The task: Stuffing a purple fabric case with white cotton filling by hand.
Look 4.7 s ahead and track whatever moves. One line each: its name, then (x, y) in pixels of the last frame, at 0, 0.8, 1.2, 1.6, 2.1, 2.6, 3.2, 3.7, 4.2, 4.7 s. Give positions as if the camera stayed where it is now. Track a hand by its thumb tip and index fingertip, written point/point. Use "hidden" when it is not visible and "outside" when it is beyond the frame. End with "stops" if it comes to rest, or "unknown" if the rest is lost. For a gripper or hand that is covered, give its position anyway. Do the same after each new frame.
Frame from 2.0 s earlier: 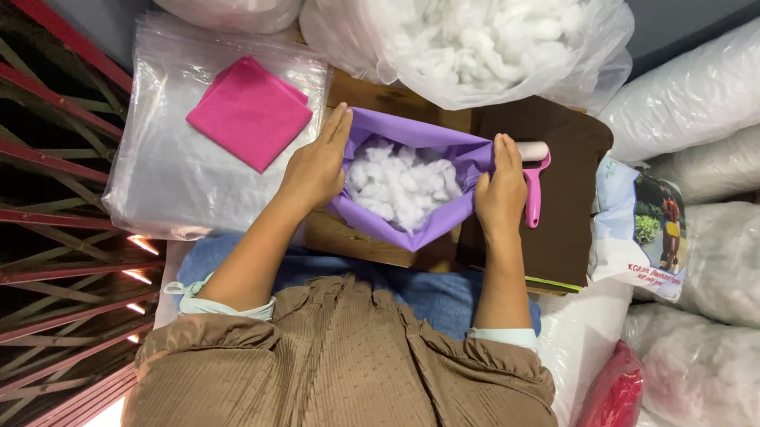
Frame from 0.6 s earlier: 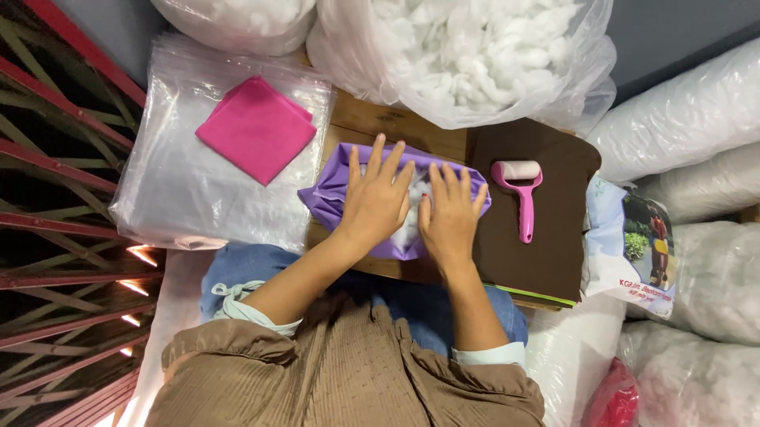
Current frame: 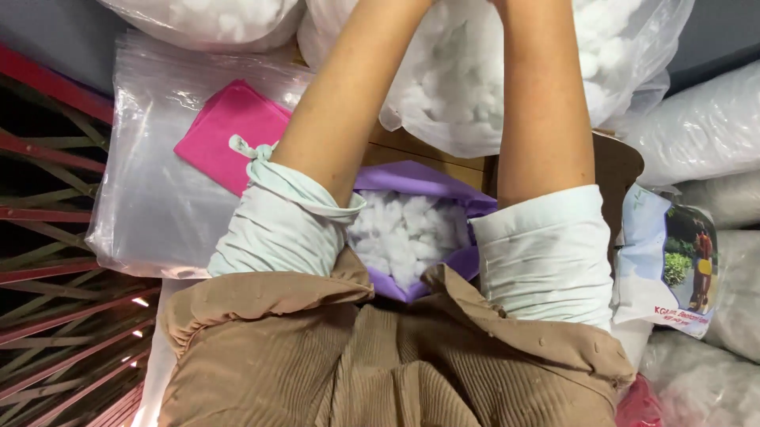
handful of white cotton filling: hidden (556, 32) (487, 63) (549, 34) (477, 233) (422, 240) (418, 222) (423, 241) hidden hidden
right hand: (494, 9)/outside (589, 40)/(613, 22) (489, 96)/(501, 51) (583, 49)/(589, 30) (495, 229)/(516, 223) (441, 264)/(444, 233) (450, 241)/(441, 218) (452, 249)/(453, 223) (477, 235)/(469, 234) (413, 244)/(410, 225)

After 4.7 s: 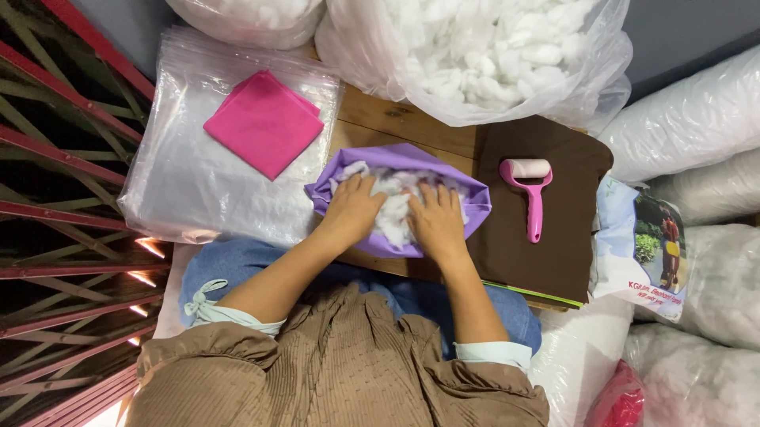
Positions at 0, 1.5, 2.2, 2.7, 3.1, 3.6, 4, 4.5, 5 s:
left hand: (376, 208)/(380, 199) (408, 229)/(402, 217) (367, 212)/(386, 199) (379, 187)/(382, 185) (426, 221)/(434, 199) (417, 216)/(418, 203) (373, 182)/(377, 168) (361, 205)/(367, 174) (355, 181)/(357, 167)
right hand: (410, 216)/(409, 198) (443, 212)/(440, 206) (423, 227)/(414, 212) (424, 212)/(413, 198) (472, 216)/(468, 203) (482, 218)/(486, 203) (431, 205)/(432, 188) (393, 213)/(382, 205) (395, 234)/(388, 205)

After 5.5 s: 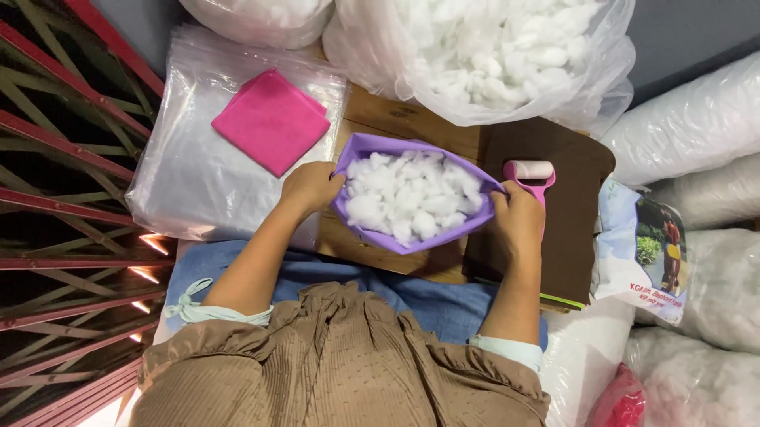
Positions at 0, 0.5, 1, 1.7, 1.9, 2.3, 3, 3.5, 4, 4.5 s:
purple fabric case: (416, 193) (425, 177) (424, 178) (426, 181) (421, 187) (413, 189) (405, 201) stops
left hand: (341, 176)/(333, 186) (346, 151)/(337, 169) (346, 156)/(334, 174) (351, 163)/(343, 175) (353, 169)/(342, 183) (340, 176)/(330, 177) (369, 222)/(358, 216) (354, 230)/(354, 226) (342, 217)/(347, 214) (385, 159)/(392, 152)
right hand: (490, 194)/(491, 195) (518, 185)/(517, 189) (514, 183)/(513, 191) (519, 183)/(514, 193) (506, 186)/(505, 196) (498, 192)/(498, 197) (420, 220)/(415, 212) (433, 206)/(433, 187) (364, 220)/(367, 218) (412, 175)/(409, 168)

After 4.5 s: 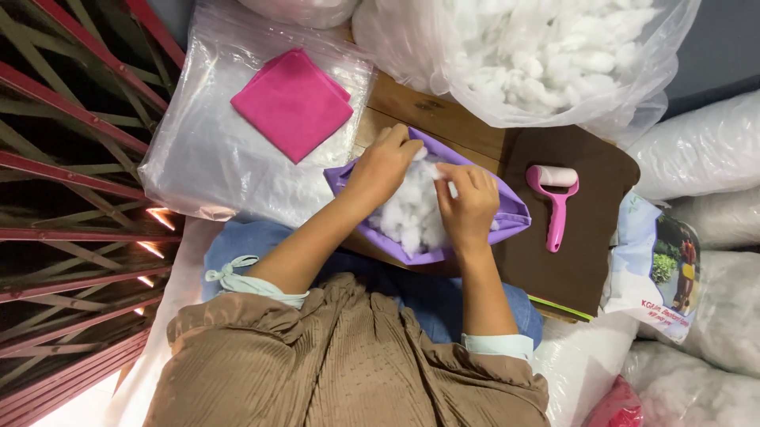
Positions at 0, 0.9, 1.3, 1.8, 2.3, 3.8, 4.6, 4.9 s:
purple fabric case: (425, 196) (425, 196) (425, 196) (432, 204) (459, 186) (432, 197) stops
left hand: (411, 155)/(419, 148) (420, 206)/(423, 185) (419, 233)/(425, 188) (356, 189)/(353, 168) (373, 154)/(371, 152) (406, 222)/(413, 192) (418, 222)/(423, 174) (442, 204)/(438, 189)
right hand: (439, 175)/(438, 168) (447, 227)/(443, 202) (433, 227)/(436, 202) (508, 221)/(507, 226) (558, 190)/(549, 202) (512, 168)/(517, 172) (434, 216)/(446, 187) (453, 206)/(459, 183)

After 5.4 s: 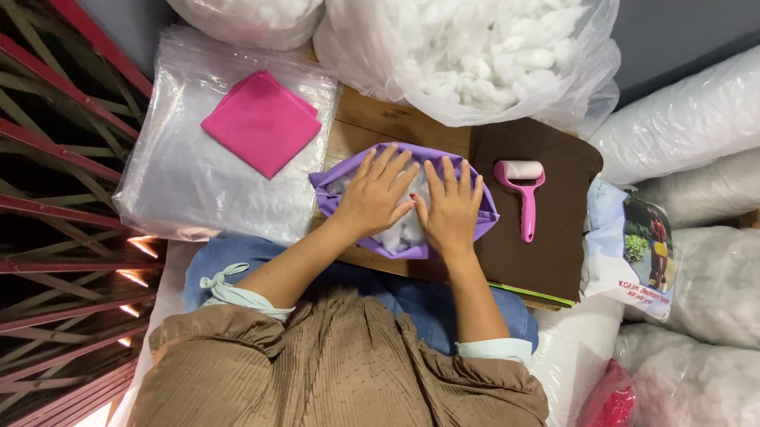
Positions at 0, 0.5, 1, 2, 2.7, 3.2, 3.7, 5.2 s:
handful of white cotton filling: hidden hidden hidden (479, 12) (498, 111) (415, 188) (409, 201) hidden
left hand: (418, 202)/(417, 167) (396, 225)/(405, 187) (396, 212)/(398, 183) (433, 17)/(446, 16) (472, 105)/(468, 104) (391, 193)/(400, 157) (395, 192)/(398, 192) (386, 214)/(389, 201)
right hand: (414, 192)/(427, 164) (405, 211)/(417, 181) (399, 209)/(410, 181) (497, 7)/(504, 8) (484, 114)/(503, 101) (429, 202)/(442, 158) (424, 215)/(420, 208) (422, 202)/(421, 194)

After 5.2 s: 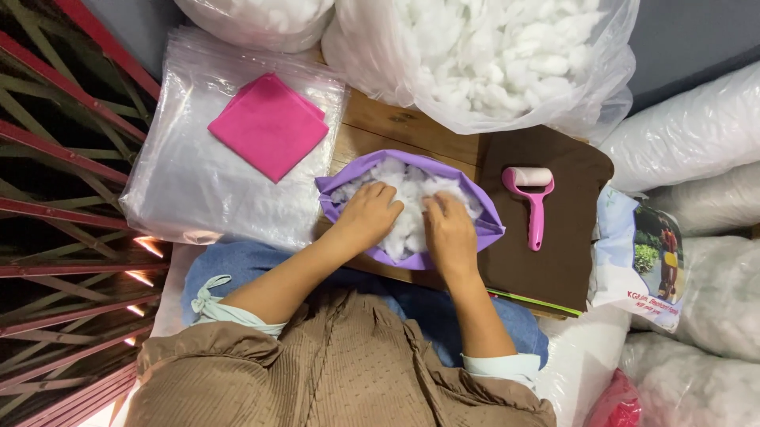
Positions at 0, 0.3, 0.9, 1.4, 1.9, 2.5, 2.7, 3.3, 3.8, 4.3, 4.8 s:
purple fabric case: (410, 209) (410, 209) (409, 211) (431, 195) (427, 188) (411, 203) (411, 203) (411, 203) (411, 203) (411, 203) (413, 209)
left hand: (390, 221)/(394, 209) (413, 217)/(408, 193) (347, 184)/(329, 168) (363, 163)/(350, 184) (356, 163)/(345, 175) (397, 216)/(412, 192) (402, 220)/(415, 191) (406, 211)/(409, 182) (402, 204)/(403, 176) (406, 241)/(411, 183) (353, 174)/(332, 153)
right hand: (428, 212)/(427, 203) (433, 208)/(435, 200) (482, 207)/(496, 193) (525, 195)/(521, 205) (515, 184)/(515, 194) (428, 225)/(428, 187) (431, 226)/(428, 192) (430, 224)/(436, 182) (410, 215)/(421, 180) (417, 227)/(433, 184) (485, 202)/(507, 185)

